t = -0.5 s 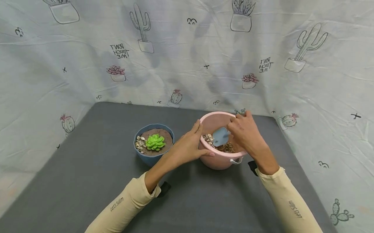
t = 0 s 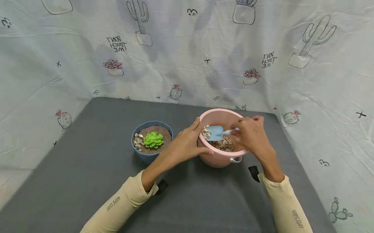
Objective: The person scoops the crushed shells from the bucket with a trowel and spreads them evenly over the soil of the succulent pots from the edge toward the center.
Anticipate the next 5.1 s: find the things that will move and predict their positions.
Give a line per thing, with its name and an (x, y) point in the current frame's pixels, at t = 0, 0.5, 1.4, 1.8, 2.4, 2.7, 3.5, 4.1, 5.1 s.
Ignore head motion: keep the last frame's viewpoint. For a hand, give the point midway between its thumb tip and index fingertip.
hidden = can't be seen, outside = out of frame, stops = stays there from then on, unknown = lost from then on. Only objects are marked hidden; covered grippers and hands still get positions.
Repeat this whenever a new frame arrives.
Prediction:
light blue trowel: (223, 133) (231, 130) (202, 127) (163, 128) (152, 126) (152, 125) (157, 122) (224, 117) (225, 139)
left hand: (207, 136) (205, 136) (153, 133) (139, 137) (139, 140) (139, 141) (139, 143) (144, 146) (206, 136)
right hand: (230, 132) (241, 132) (213, 128) (169, 128) (153, 129) (154, 130) (164, 121) (232, 119) (232, 138)

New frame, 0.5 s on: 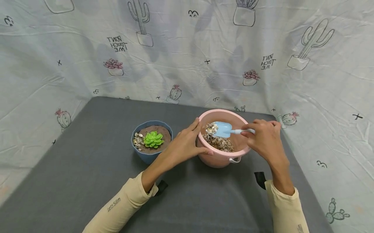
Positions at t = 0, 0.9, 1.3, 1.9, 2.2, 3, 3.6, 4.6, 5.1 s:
light blue trowel: (231, 131) (202, 127) (163, 128) (152, 125) (153, 124) (157, 122) (224, 118) (224, 140) (231, 133)
left hand: (205, 136) (153, 133) (139, 137) (139, 140) (139, 141) (139, 143) (144, 146) (206, 136) (206, 136)
right hand: (241, 132) (213, 129) (170, 128) (154, 129) (155, 130) (164, 121) (232, 120) (232, 139) (241, 131)

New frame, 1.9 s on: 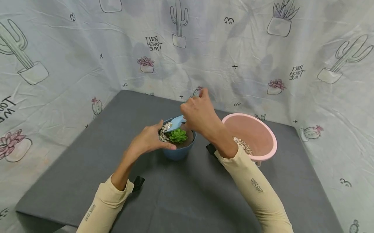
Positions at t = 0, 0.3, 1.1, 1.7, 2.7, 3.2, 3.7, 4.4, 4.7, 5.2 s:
light blue trowel: (183, 120) (184, 119) (190, 117) (253, 119) (248, 143) (256, 136) (260, 131) (201, 126) (186, 128) (181, 130)
left hand: (167, 133) (167, 134) (167, 135) (172, 139) (231, 137) (231, 136) (228, 136) (164, 130) (168, 135) (168, 139)
right hand: (184, 123) (185, 124) (196, 116) (262, 122) (255, 142) (266, 136) (271, 131) (209, 125) (191, 127) (183, 133)

